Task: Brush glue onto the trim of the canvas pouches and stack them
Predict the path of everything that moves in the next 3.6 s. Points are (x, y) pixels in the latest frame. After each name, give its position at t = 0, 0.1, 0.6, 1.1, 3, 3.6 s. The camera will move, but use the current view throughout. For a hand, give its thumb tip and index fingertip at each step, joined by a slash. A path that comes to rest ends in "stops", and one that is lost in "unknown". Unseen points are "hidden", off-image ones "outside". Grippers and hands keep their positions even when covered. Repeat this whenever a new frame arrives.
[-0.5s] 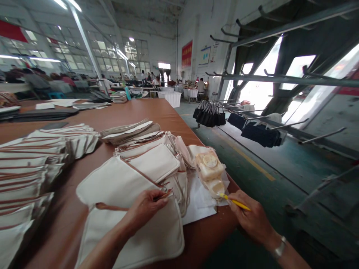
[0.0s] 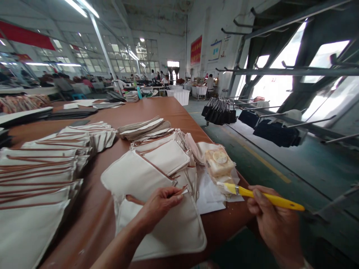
yellow glue brush: (263, 197) (251, 200) (234, 194) hidden (275, 203) (236, 196)
cream canvas pouch with brown trim: (160, 228) (164, 233) (169, 243) (167, 247) (160, 230) (165, 237)
left hand: (186, 196)/(186, 201) (188, 200)/(187, 204) (191, 209)/(190, 213) (187, 219)/(186, 221) (168, 195)/(166, 198) (185, 204)/(182, 206)
right hand: (255, 194)/(249, 190) (251, 195)/(245, 195) (229, 190)/(225, 192) unknown

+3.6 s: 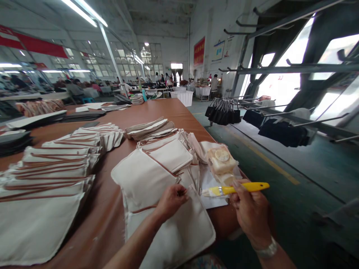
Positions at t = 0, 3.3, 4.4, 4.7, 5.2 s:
yellow glue brush: (236, 189) (253, 210) (244, 193) (251, 192) (249, 200)
cream canvas pouch with brown trim: (169, 228) (34, 238) stops
cream canvas pouch with brown trim: (142, 174) (133, 173) (160, 199) (162, 208) (157, 216)
left hand: (188, 198)/(185, 200) (169, 180)/(169, 176) (183, 188)/(182, 193) (184, 194)/(184, 198) (171, 198)/(169, 198)
right hand: (236, 184)/(233, 190) (251, 202)/(246, 207) (242, 194)/(237, 191) (246, 190)/(242, 188) (246, 195)/(240, 196)

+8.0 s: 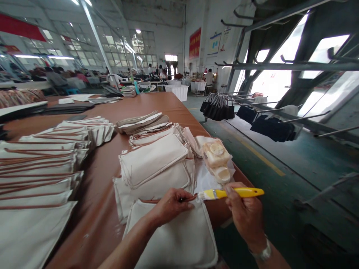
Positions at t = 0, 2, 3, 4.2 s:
yellow glue brush: (231, 194) (270, 202) (206, 185) (228, 193)
cream canvas pouch with brown trim: (171, 233) (144, 225) (161, 242) (143, 243)
left hand: (195, 208)/(195, 209) (151, 186)/(149, 187) (180, 210)/(182, 210) (181, 228)/(182, 229)
right hand: (226, 187)/(222, 190) (269, 195)/(264, 203) (205, 178)/(204, 184) (224, 187)/(221, 192)

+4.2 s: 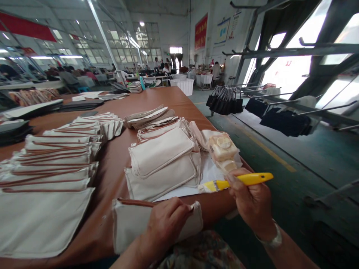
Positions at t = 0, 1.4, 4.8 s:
yellow glue brush: (236, 182) (220, 200) hidden
cream canvas pouch with brown trim: (154, 223) (141, 213) (79, 185)
left hand: (189, 212)/(190, 214) (183, 224)/(187, 225) (155, 178)/(156, 173)
right hand: (231, 175)/(228, 181) (213, 197)/(214, 208) unknown

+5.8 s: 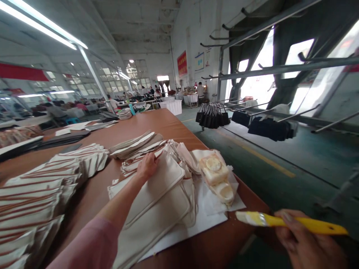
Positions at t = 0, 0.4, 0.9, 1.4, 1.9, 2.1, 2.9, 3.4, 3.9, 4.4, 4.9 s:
yellow glue brush: hidden (241, 193) (243, 205) (260, 208) (235, 213) (246, 218) (260, 244) (249, 245) (354, 241) (282, 235) (271, 236)
cream canvas pouch with brown trim: (149, 187) (154, 205) (163, 246) (170, 261) outside outside (151, 257) (153, 258) hidden outside outside
left hand: (158, 160)/(155, 160) (157, 175)/(157, 170) (179, 208)/(179, 211) (189, 217)/(192, 221) (193, 228)/(196, 229) (193, 231)/(195, 231) outside/(197, 262) outside/(199, 265) outside/(183, 233) (156, 227)/(156, 226) (161, 233)/(161, 236)

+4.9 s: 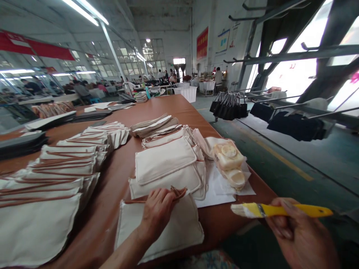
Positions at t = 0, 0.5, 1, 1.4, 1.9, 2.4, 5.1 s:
yellow glue brush: (280, 211) (271, 208) (247, 201) (235, 196) (216, 197) (222, 196) hidden
cream canvas pouch with brown trim: (162, 226) (162, 228) (159, 229) (157, 236) (166, 247) (168, 249) outside
left hand: (176, 196)/(175, 199) (186, 191)/(181, 191) (183, 195)/(182, 194) (183, 201)/(185, 200) (191, 213)/(194, 217) (192, 217)/(192, 218) (167, 177)/(168, 168)
right hand: (278, 201)/(284, 218) (271, 198)/(270, 208) (248, 195)/(247, 202) (236, 190)/(232, 192) (213, 191)/(214, 197) (220, 192)/(217, 197) unknown

